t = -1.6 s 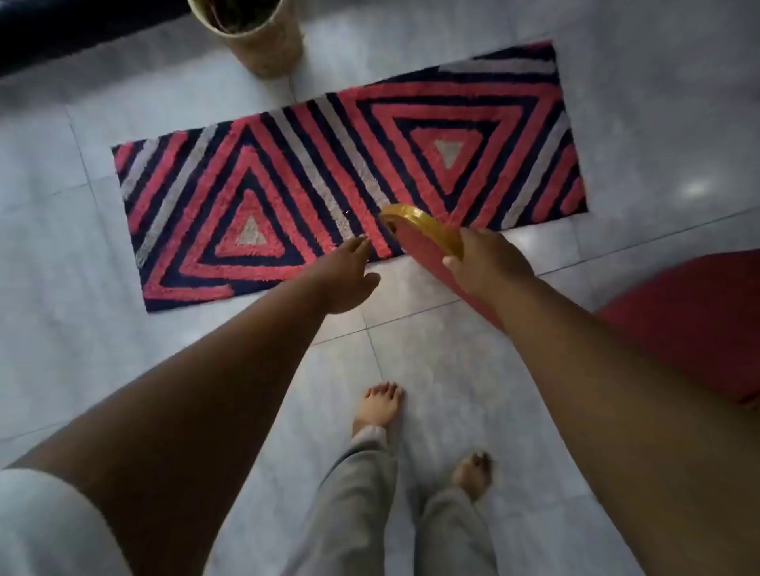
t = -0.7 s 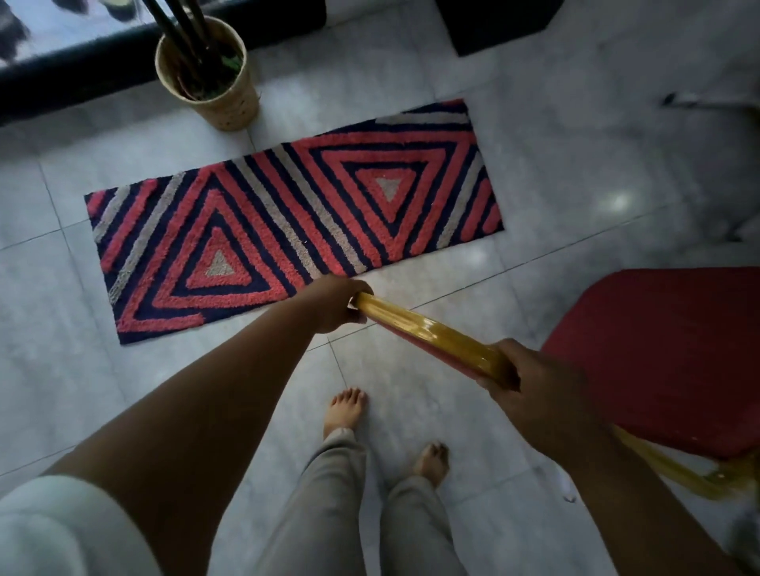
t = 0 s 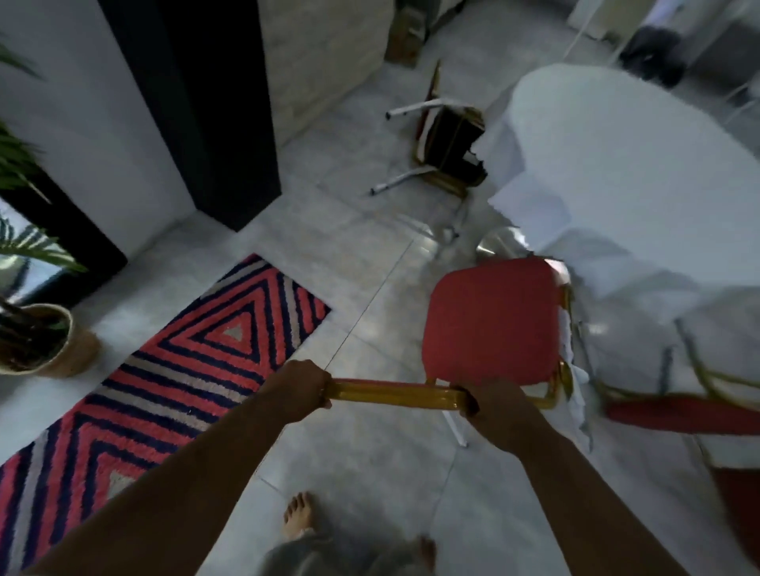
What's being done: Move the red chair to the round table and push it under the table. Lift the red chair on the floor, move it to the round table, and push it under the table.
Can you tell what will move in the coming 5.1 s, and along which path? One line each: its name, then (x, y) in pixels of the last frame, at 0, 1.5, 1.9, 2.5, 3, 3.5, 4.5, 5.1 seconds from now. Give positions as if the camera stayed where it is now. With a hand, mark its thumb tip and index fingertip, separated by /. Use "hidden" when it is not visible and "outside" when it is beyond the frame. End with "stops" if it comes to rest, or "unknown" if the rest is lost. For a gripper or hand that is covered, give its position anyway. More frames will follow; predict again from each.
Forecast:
red chair with gold frame: (487, 338) (530, 360) (530, 352) (536, 320) (535, 316) (508, 304) stops
left hand: (331, 403)/(327, 390) (696, 487)/(668, 445) (737, 441)/(700, 367) (712, 322)/(685, 269) (706, 295)/(677, 252) outside outside outside
right hand: (462, 405)/(454, 400) (751, 520)/(743, 481) outside outside/(745, 327) outside/(737, 302) outside outside outside

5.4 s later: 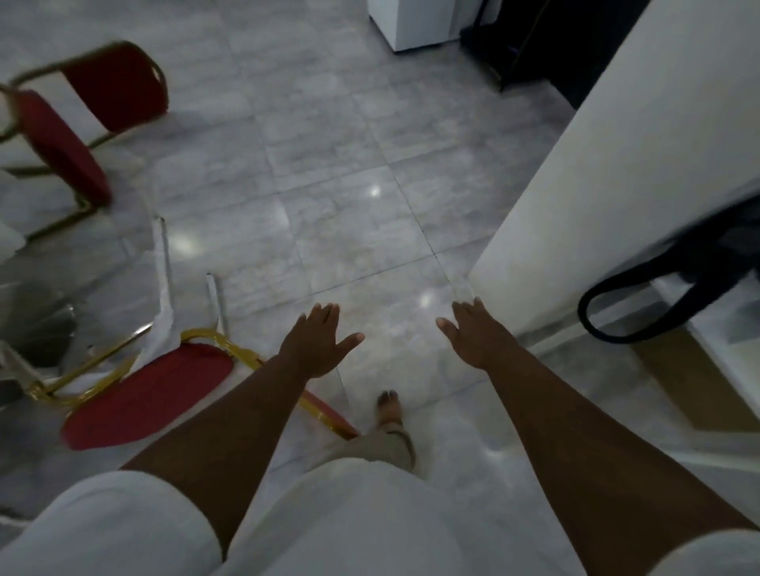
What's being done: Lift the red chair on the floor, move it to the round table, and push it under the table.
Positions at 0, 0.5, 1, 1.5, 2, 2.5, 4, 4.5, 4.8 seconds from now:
red chair with gold frame: (166, 392) (166, 392) (166, 392) (166, 392) (205, 377) (152, 360) (95, 246) (88, 225) (101, 225)
left hand: (361, 335)/(334, 303) (322, 246)/(287, 248) (276, 314)/(244, 345) (340, 417)/(338, 458) (361, 417)/(361, 449) (334, 405)/(324, 444) (147, 161)/(102, 167) (112, 115)/(77, 109) (105, 103)/(75, 93)
right hand: (441, 320)/(456, 306) (386, 207)/(393, 198) (269, 245)/(263, 240) (304, 387)/(284, 391) (333, 420)/(333, 428) (290, 386)/(294, 391) (33, 67)/(73, 78) (21, 12)/(57, 36) (52, 21)/(91, 49)

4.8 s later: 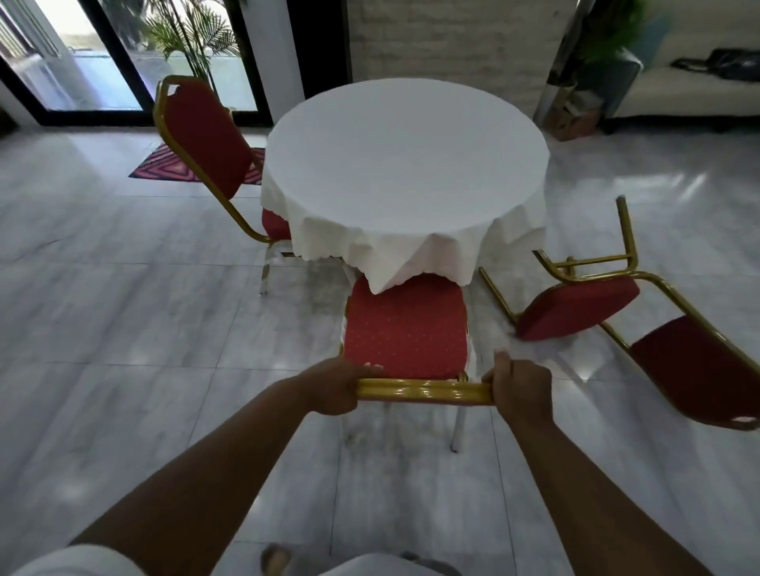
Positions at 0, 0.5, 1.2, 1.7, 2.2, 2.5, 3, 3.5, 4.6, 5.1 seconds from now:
red chair with gold frame: (407, 342) (410, 340) (418, 310) (488, 280) stops
red chair with gold frame: (596, 309) (596, 309) (596, 309) (596, 309) (596, 309) (596, 309) (596, 309) (596, 309) (586, 291) (614, 259)
left hand: (354, 394)/(386, 363) (383, 354)/(362, 311) (398, 274)/(376, 246) (448, 243)/(423, 224) (751, 299)/(684, 283) outside/(758, 306) outside outside/(745, 325) outside outside
right hand: (502, 350)/(491, 382) (473, 351)/(475, 328) (479, 268)/(479, 257) (520, 257)/(528, 246) outside outside outside outside outside outside

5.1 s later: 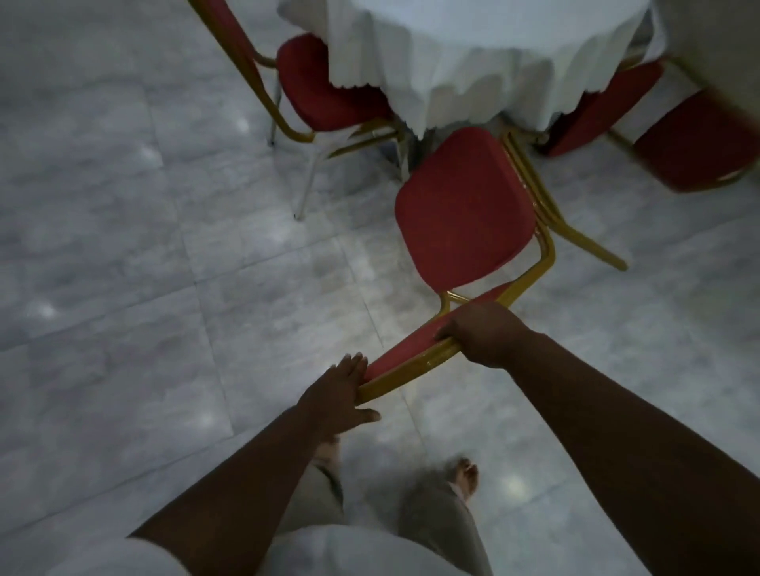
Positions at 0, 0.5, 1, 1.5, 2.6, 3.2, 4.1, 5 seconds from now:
red chair with gold frame: (465, 238) (535, 211) (592, 203) (610, 194) (585, 178) (550, 154) (551, 147) (585, 128)
left hand: (389, 414)/(364, 354) (562, 332)/(567, 274) outside/(734, 204) outside outside outside/(701, 50) outside/(713, 18) outside
right hand: (454, 339)/(433, 336) (715, 279)/(700, 269) outside outside outside outside outside outside

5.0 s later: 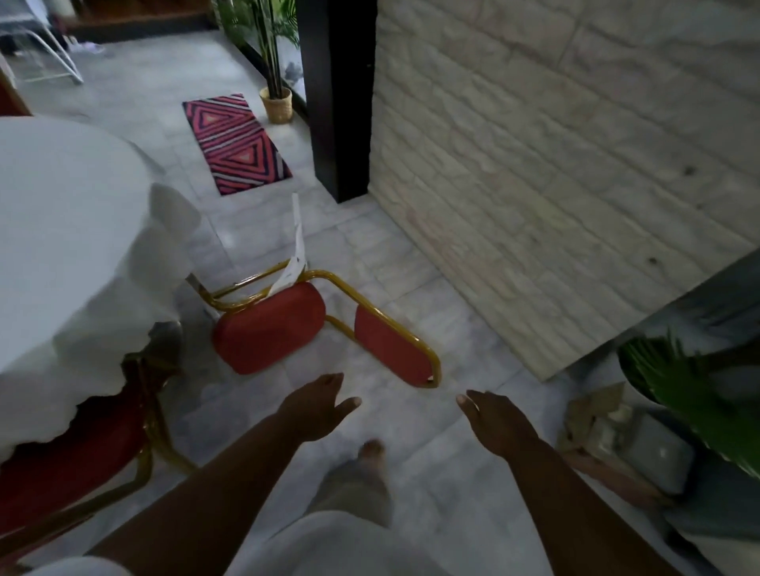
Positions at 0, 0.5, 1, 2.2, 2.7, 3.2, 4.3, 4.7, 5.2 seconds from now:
red chair with gold frame: (294, 323) (294, 323) (294, 323) (303, 299) (276, 264) (267, 217) (251, 192) (250, 215) (233, 227)
left hand: (364, 392)/(338, 370) (393, 293)/(370, 285) (387, 299)/(358, 308) (440, 350)/(417, 370) (412, 280)/(385, 293) (374, 163)/(344, 159) (340, 127)/(312, 115) (327, 125)/(301, 114) (288, 98)/(253, 109)
right hand: (460, 393)/(469, 394) (467, 273)/(474, 278) (416, 268)/(411, 269) (430, 314)/(427, 317) (377, 227)/(378, 236) (367, 132)/(359, 134) (296, 54)/(300, 74) (279, 62)/(283, 86) (240, 73)/(244, 97)

